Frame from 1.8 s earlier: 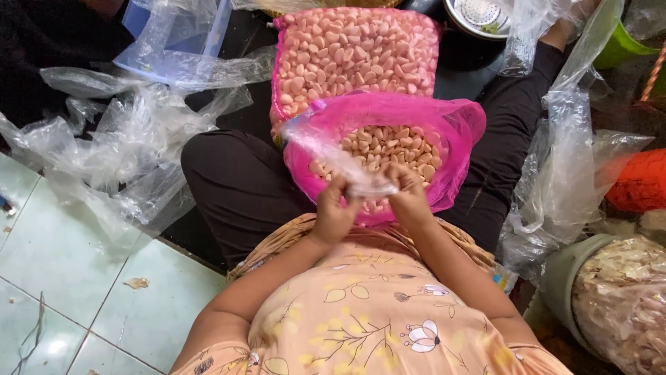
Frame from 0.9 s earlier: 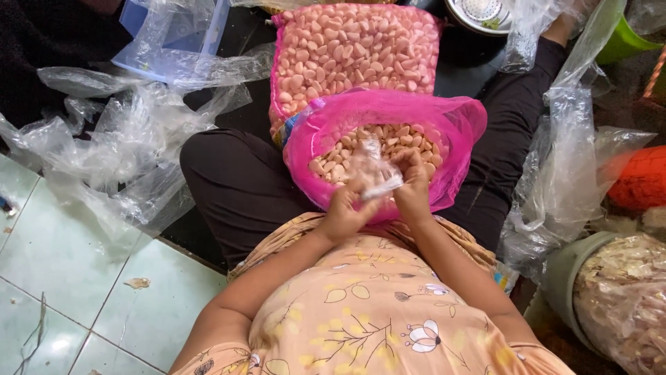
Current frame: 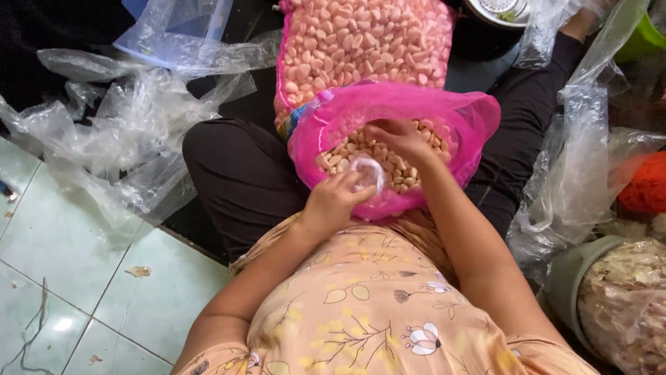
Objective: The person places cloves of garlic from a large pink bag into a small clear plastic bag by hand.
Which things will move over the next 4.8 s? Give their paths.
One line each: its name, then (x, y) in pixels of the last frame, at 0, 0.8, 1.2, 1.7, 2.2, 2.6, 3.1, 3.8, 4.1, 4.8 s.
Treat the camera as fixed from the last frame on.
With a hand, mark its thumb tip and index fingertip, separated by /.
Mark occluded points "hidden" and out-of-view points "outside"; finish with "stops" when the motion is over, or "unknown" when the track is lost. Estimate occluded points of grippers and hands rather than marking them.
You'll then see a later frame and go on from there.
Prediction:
small clear plastic bag: (365, 175) (342, 165) (348, 167) (343, 162) (378, 161) (372, 154) (368, 158) (373, 159) (373, 157) (369, 148)
handful of garlic cloves: hidden hidden hidden hidden (422, 141) (400, 137) (375, 165) (375, 155) (375, 159) hidden
left hand: (359, 195)/(374, 187) (327, 177)/(338, 173) (335, 182)/(341, 178) (337, 178)/(342, 173) (375, 173)/(376, 169) (369, 175)/(366, 173) (374, 182)/(373, 182) (371, 176)/(364, 178) (371, 170)/(367, 174) (367, 166)/(371, 161)
right hand: (370, 129)/(366, 124) (346, 143)/(355, 119) (358, 158)/(361, 135) (375, 157)/(375, 139) (434, 117)/(421, 116) (408, 122)/(397, 124) (414, 123)/(393, 122) (372, 158)/(388, 144) (383, 155)/(389, 141) (367, 166)/(371, 139)

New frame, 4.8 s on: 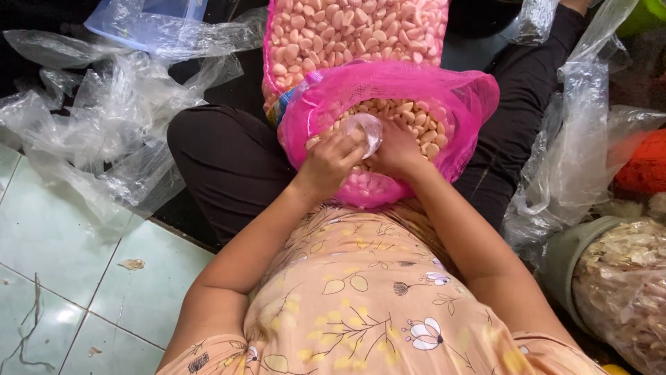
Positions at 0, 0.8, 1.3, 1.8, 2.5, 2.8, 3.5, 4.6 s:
small clear plastic bag: (361, 135) (349, 122) (358, 131) (374, 136) (370, 138) (363, 135) (364, 115) (373, 131)
handful of garlic cloves: hidden hidden hidden (413, 147) (381, 126) (368, 135) hidden hidden
left hand: (360, 154)/(363, 148) (347, 148)/(355, 133) (352, 150)/(363, 139) (371, 154)/(374, 147) (368, 152)/(372, 150) (367, 155)/(367, 153) (365, 131)/(368, 125) (371, 149)/(371, 146)
right hand: (360, 154)/(364, 126) (361, 157)/(366, 140) (385, 117)/(388, 120) (425, 116)/(416, 121) (401, 95)/(396, 91) (406, 108)/(380, 114) (364, 163)/(368, 151) (428, 90)/(412, 96)

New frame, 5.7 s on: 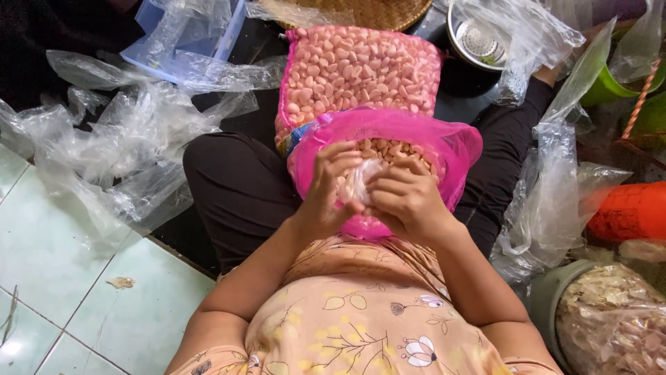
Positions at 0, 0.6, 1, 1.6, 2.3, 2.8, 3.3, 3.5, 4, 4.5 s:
small clear plastic bag: (359, 182) (397, 199) (435, 212) (377, 209) (373, 180) (374, 194) (363, 195) (360, 194) (368, 193) (366, 202)
left hand: (364, 209)/(363, 159) (379, 223)/(379, 223) (391, 249)/(392, 253) (381, 218)/(369, 192) (373, 207)/(369, 199) (369, 198)/(367, 201) (355, 193)/(363, 187) (356, 197)/(365, 189) (360, 188)/(364, 184) (368, 193)/(367, 196)
right hand: (360, 207)/(377, 209) (411, 203)/(418, 198) (539, 176)/(580, 180) (400, 210)/(401, 214) (372, 207)/(377, 206) (371, 185)/(367, 186) (358, 196)/(361, 182) (358, 191)/(359, 180) (368, 190)/(366, 181) (366, 186)/(363, 166)

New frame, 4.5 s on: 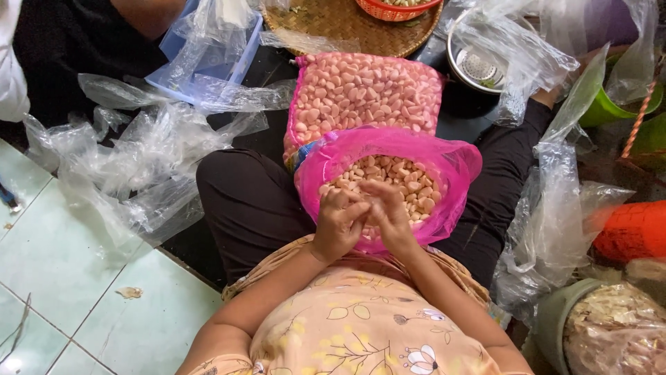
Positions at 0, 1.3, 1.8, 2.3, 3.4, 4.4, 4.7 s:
small clear plastic bag: (558, 190) (558, 190) (575, 171) (435, 132) (417, 128) (401, 154) (381, 159)
left hand: (370, 208)/(369, 211) (362, 205)/(366, 197) (383, 213)/(385, 204) (372, 191)/(370, 191) (389, 226)/(384, 217) (356, 192)/(358, 202) (370, 200)/(372, 200)
right hand: (368, 202)/(365, 183) (513, 145)/(517, 140) (565, 193)/(568, 187) (423, 178)/(421, 164) (389, 206)/(391, 192) (368, 224)/(372, 205) (383, 204)/(394, 201)

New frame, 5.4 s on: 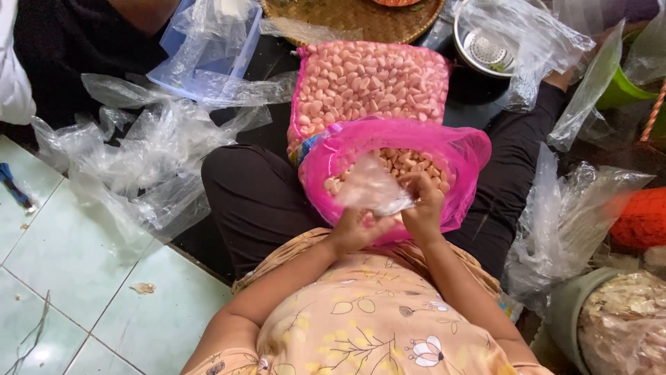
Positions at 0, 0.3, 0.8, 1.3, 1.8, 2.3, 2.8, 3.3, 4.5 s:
small clear plastic bag: (373, 190) (365, 184) (376, 195) (378, 203) (383, 209) (363, 168) (369, 205) (365, 203) (351, 186)
left hand: (394, 220)/(393, 216) (365, 198)/(369, 190) (362, 196)/(352, 182) (362, 198)/(372, 197) (383, 225)/(384, 215) (360, 195)/(381, 175) (357, 226)/(366, 216) (353, 234)/(359, 218) (348, 205)/(353, 198)
right hand: (398, 192)/(400, 181) (371, 213)/(381, 186) (375, 206)/(391, 187) (385, 221)/(394, 210) (390, 213)/(396, 210) (400, 210)/(407, 156) (436, 174)/(479, 170) (453, 156)/(459, 162) (375, 224)/(382, 195)

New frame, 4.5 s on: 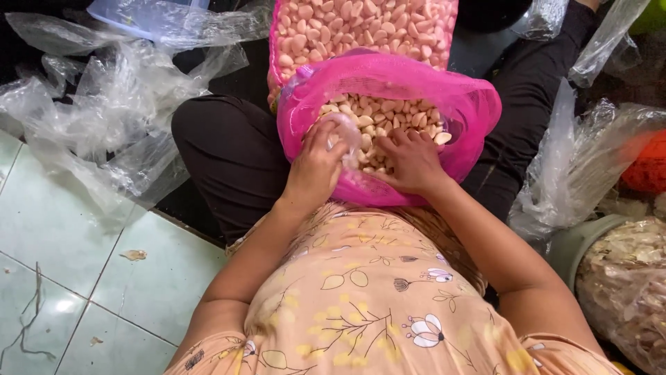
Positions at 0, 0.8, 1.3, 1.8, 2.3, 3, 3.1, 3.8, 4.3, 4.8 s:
small clear plastic bag: (341, 136) (358, 139) (371, 136) (373, 136) (371, 136) (366, 131) (367, 132) (363, 142) (368, 133) (366, 139)
handful of garlic cloves: hidden (415, 137) (408, 139) (401, 131) (393, 121) (387, 123) (384, 125) (364, 141) (366, 132) hidden
left hand: (339, 158)/(344, 150) (357, 156)/(359, 149) (361, 156)/(365, 149) (370, 156)/(369, 152) (379, 159)/(373, 153) (373, 157)/(372, 153) (374, 159)/(373, 154) (370, 158)/(372, 156) (368, 150)/(367, 150) (360, 146)/(365, 137)
right hand: (370, 176)/(378, 144) (414, 117)/(401, 112) (403, 117)/(395, 116) (386, 156)/(377, 144) (406, 98)/(394, 100) (398, 94)/(391, 107) (397, 97)/(386, 110) (376, 121)/(362, 110) (384, 130)/(388, 120) (384, 135)/(383, 123)

